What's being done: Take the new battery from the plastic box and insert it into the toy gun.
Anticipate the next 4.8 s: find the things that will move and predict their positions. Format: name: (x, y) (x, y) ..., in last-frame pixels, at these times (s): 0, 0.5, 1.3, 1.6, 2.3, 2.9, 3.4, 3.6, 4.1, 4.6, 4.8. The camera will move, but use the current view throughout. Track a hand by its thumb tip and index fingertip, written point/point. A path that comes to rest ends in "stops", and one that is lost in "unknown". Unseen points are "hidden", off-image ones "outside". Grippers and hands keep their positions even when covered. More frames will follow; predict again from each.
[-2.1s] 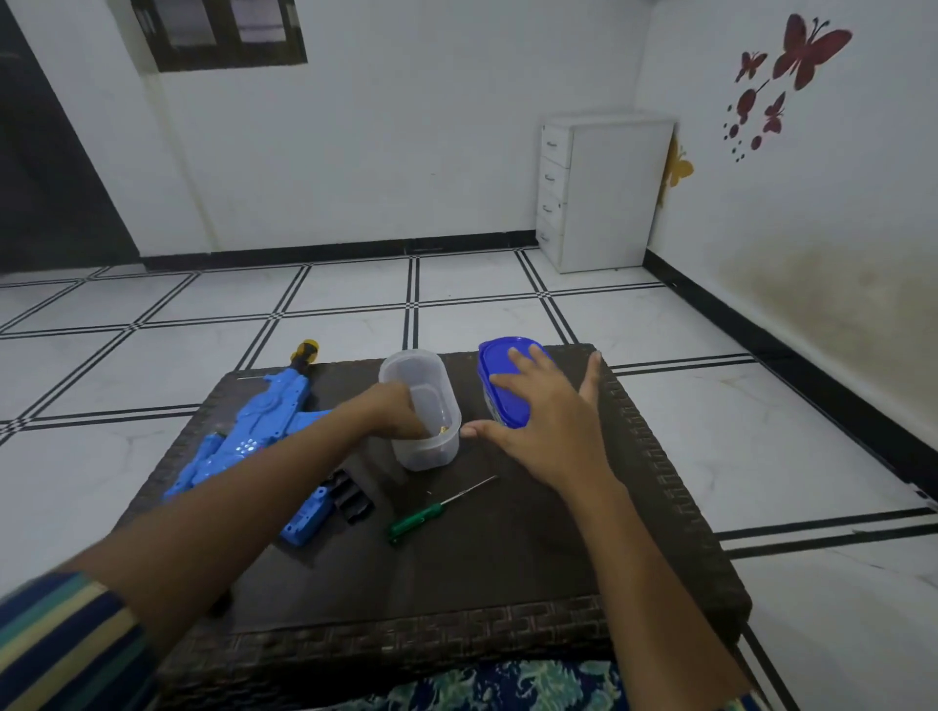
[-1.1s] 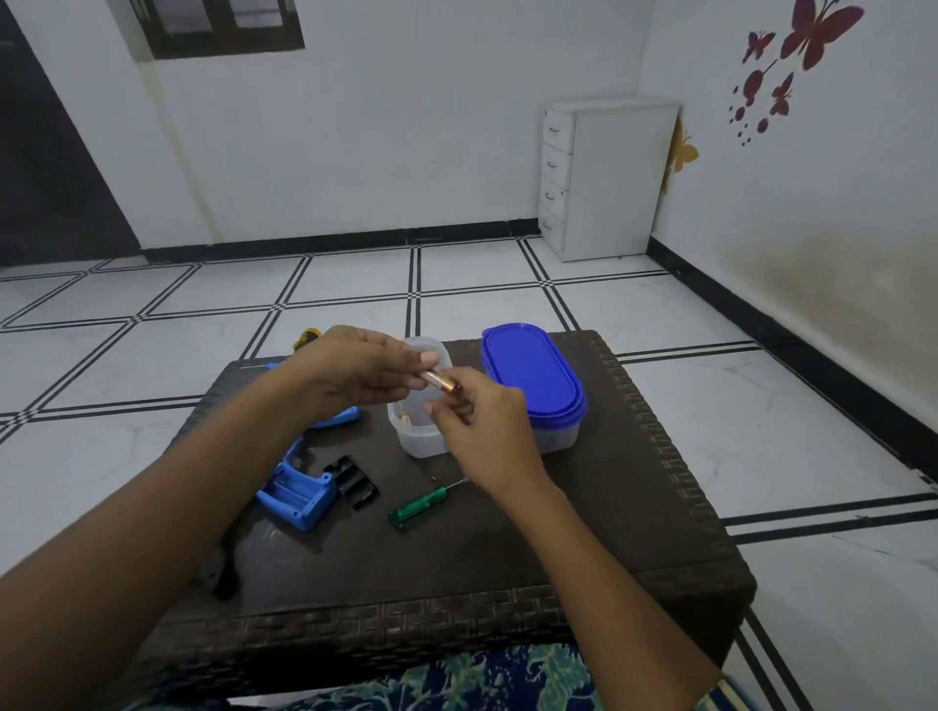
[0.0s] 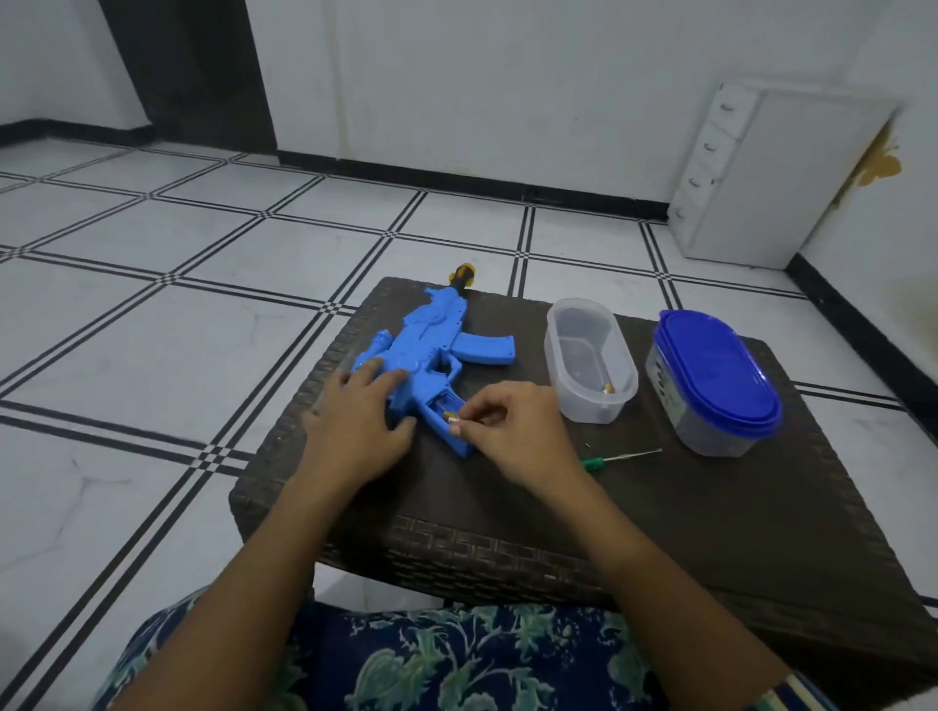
AA battery: hidden hidden hidden hidden (489, 371) (436, 396) (431, 413) (430, 415) (443, 428) stops
AA battery: hidden hidden hidden hidden hidden (585, 387) (585, 387) (585, 387) (576, 356) (567, 324) (463, 389)
left hand: (411, 419)/(406, 373) (392, 428)/(416, 365) (402, 432)/(418, 371) (397, 429)/(415, 369) (444, 413)/(418, 379) (418, 390)/(425, 382) (409, 389)/(418, 378) (409, 391)/(420, 377) (423, 391)/(424, 390) stops
right hand: (451, 425)/(458, 420) (466, 424)/(436, 409) (597, 370)/(579, 341) (569, 373)/(546, 372) (489, 368)/(471, 357) (436, 396)/(444, 383) (408, 433)/(430, 428) (408, 440)/(443, 439) (594, 369)/(604, 349) (571, 295)/(567, 289) (474, 385)/(492, 374)

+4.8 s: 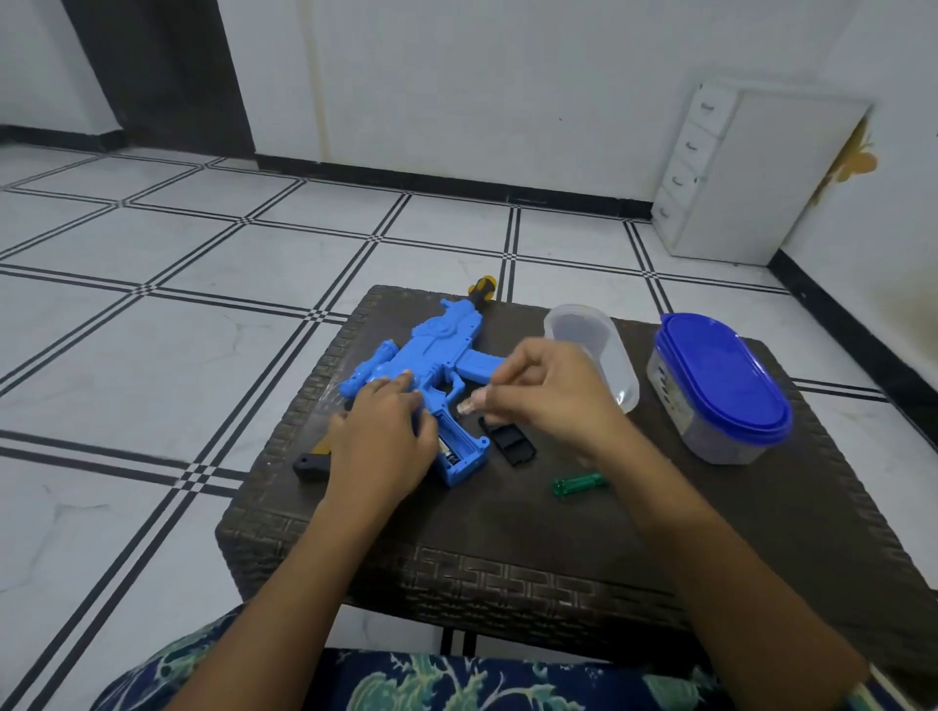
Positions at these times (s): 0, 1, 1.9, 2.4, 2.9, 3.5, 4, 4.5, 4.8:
AA battery: (469, 406) (454, 440) (454, 440) (454, 440) (454, 440) (454, 440) (454, 440) hidden hidden
clear oval plastic box: (594, 356) (594, 356) (643, 417) (597, 413) (585, 413) stops
blue oval lid: (723, 372) (723, 372) (616, 353) (590, 352) (588, 363) (589, 353) stops
black battery cover: (510, 443) (510, 443) (510, 443) (510, 443) (510, 443) (495, 439) (484, 407) (447, 450) (464, 463)
left hand: (424, 408)/(423, 409) (420, 408)/(424, 403) (644, 358)/(641, 370) (573, 332)/(550, 328) (611, 324)/(600, 292) (503, 314)/(518, 309) (411, 393)/(438, 387) (451, 468)/(464, 420) (454, 448)/(464, 416)
right hand: (479, 401)/(497, 389) (480, 409)/(482, 405) (696, 358)/(698, 358) (639, 356)/(641, 368) (633, 363)/(637, 359) (501, 418)/(498, 395) (486, 386)/(513, 389) (447, 428)/(463, 448) (468, 486)/(453, 433)

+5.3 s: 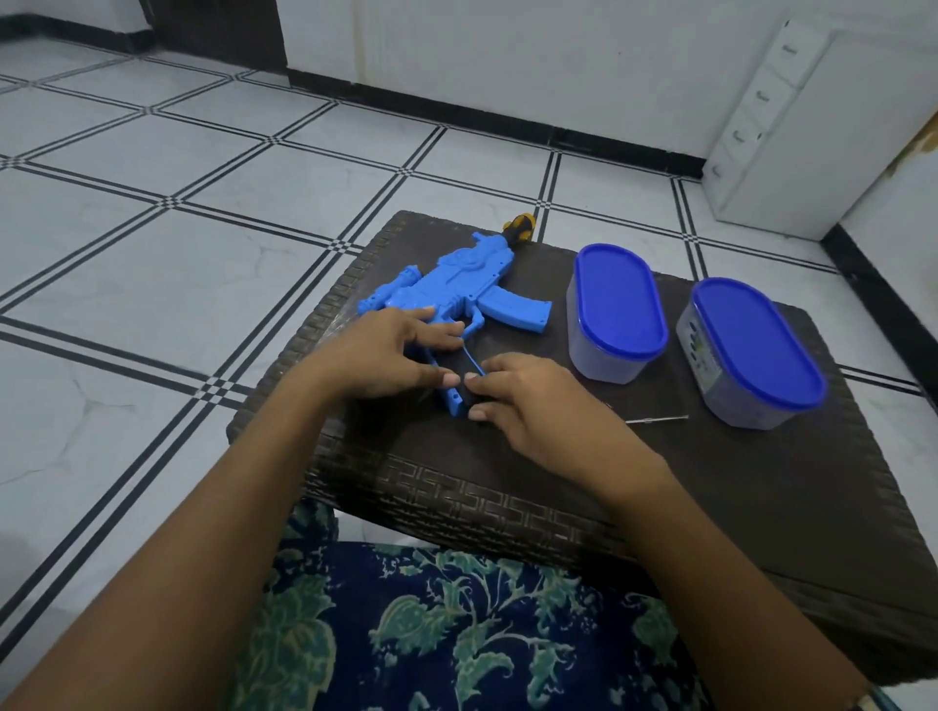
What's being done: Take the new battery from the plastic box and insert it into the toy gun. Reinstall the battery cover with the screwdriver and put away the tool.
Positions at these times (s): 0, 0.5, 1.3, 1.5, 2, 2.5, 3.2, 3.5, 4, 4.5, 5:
green-handled screwdriver: (635, 422) (635, 422) (635, 422) (635, 422) (635, 422) (635, 422) (635, 422) (635, 422) (558, 422) (557, 306) (540, 305)
left hand: (458, 379)/(469, 335) (458, 357)/(457, 297) (485, 398)/(481, 334) (484, 399)/(479, 335) (480, 408)/(487, 344) (468, 415)/(490, 344) (465, 415)/(486, 345) (463, 412)/(486, 348) (473, 416)/(488, 344) (490, 385)/(490, 351) (493, 394)/(501, 366)
right hand: (470, 406)/(466, 389) (475, 386)/(461, 352) (633, 402)/(633, 402) (608, 396)/(613, 403) (570, 384)/(571, 392) (495, 376)/(475, 374) (491, 384)/(476, 381) (490, 384)/(471, 386) (552, 400)/(554, 373) (544, 315)/(577, 250) (520, 312)/(552, 254)

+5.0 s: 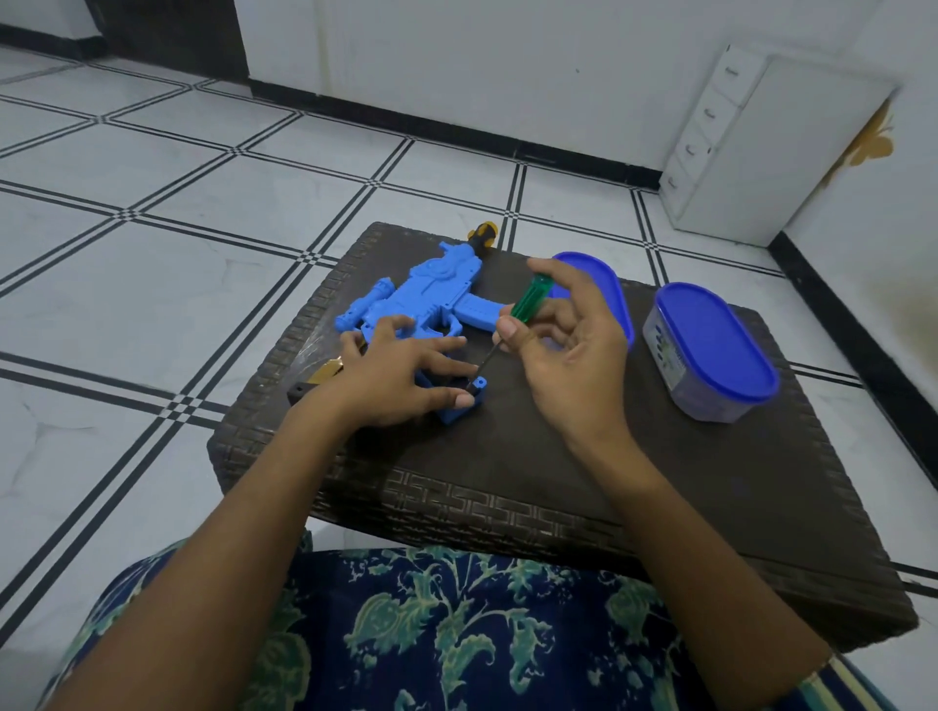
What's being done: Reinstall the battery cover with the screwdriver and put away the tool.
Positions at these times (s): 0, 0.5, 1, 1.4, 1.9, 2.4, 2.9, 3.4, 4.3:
clear oval plastic box: (578, 359) (578, 359) (578, 359) (578, 359) (578, 359) (578, 359) (578, 359) (578, 359) (621, 352)
green-handled screwdriver: (520, 311) (524, 336) (520, 332) (525, 333) (529, 334) (604, 332) (527, 410) (519, 406) (538, 353)
left hand: (476, 399)/(482, 372) (474, 395)/(484, 379) (476, 399)/(486, 383) (475, 398)/(484, 384) (474, 399)/(481, 384) (461, 432)/(479, 367) (472, 430)/(478, 360) (529, 424)/(553, 362) (535, 329)/(529, 346)
right hand: (500, 319)/(529, 263) (508, 321)/(499, 270) (485, 338)/(487, 280) (476, 349)/(494, 294) (478, 344)/(506, 278) (574, 289)/(578, 337) (490, 398)/(522, 388) (535, 418)/(535, 407) (555, 354)/(602, 305)

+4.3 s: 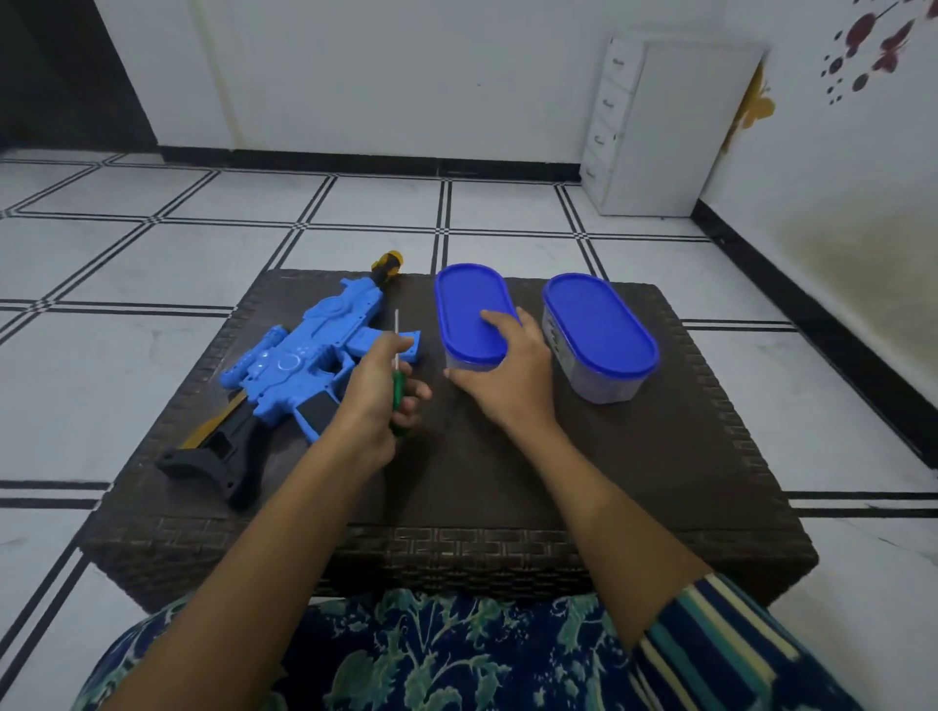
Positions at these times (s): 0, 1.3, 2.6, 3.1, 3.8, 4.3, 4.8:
clear oval plastic box: (469, 362) (477, 352) hidden outside outside hidden hidden
blue oval lid: (476, 312) (477, 290) outside outside outside outside outside
labelled plastic box with blue lid: (599, 337) (561, 302) outside outside outside outside outside
green-handled screwdriver: (397, 378) hidden outside outside outside outside outside
left hand: (412, 351)/(409, 369) (460, 285)/(466, 306) outside outside outside outside outside
right hand: (447, 369)/(486, 312) (599, 303)/(593, 302) outside outside outside outside outside

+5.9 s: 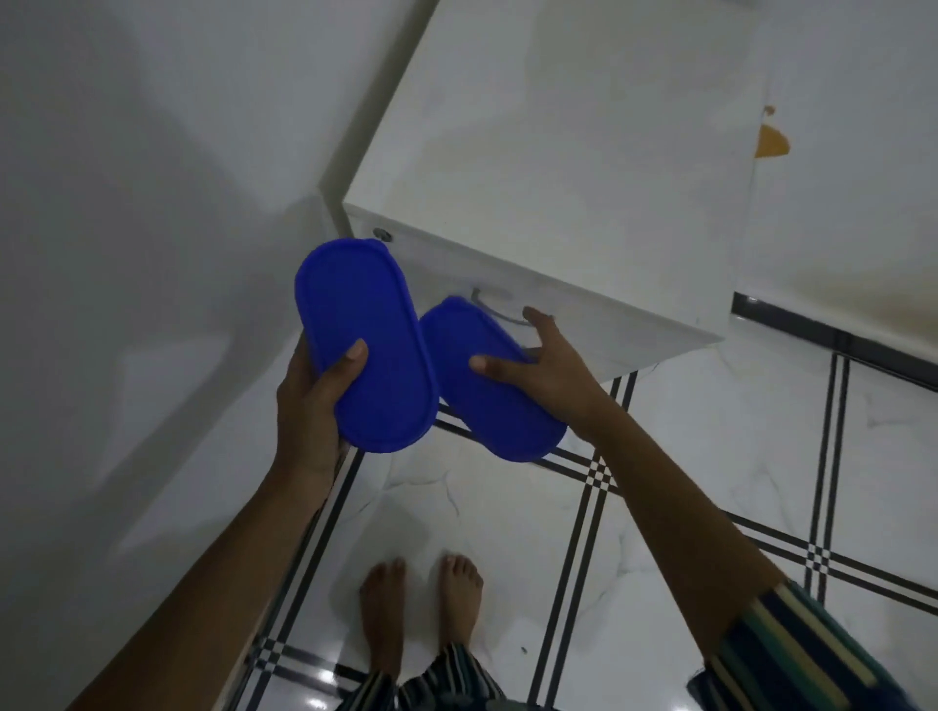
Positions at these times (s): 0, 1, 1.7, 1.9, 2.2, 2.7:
blue oval lid: (365, 344) (404, 339) (467, 340) (470, 341) (475, 341) hidden
labelled plastic box with blue lid: (491, 380) (578, 438) (555, 371) (559, 369) (563, 367) hidden
white drawer with metal handle: (506, 308) (478, 447) (478, 447) (478, 447) (480, 454) (525, 327)
left hand: (368, 345)/(349, 312) (397, 320)/(398, 332) (464, 307)/(430, 324) (457, 308)/(415, 309) (474, 370)/(434, 315) (511, 291)/(493, 220)
right hand: (479, 357)/(521, 311) (588, 390)/(560, 409) (590, 361)/(578, 370) (571, 374)/(586, 377) (526, 438)/(567, 398) (535, 318)/(612, 262)

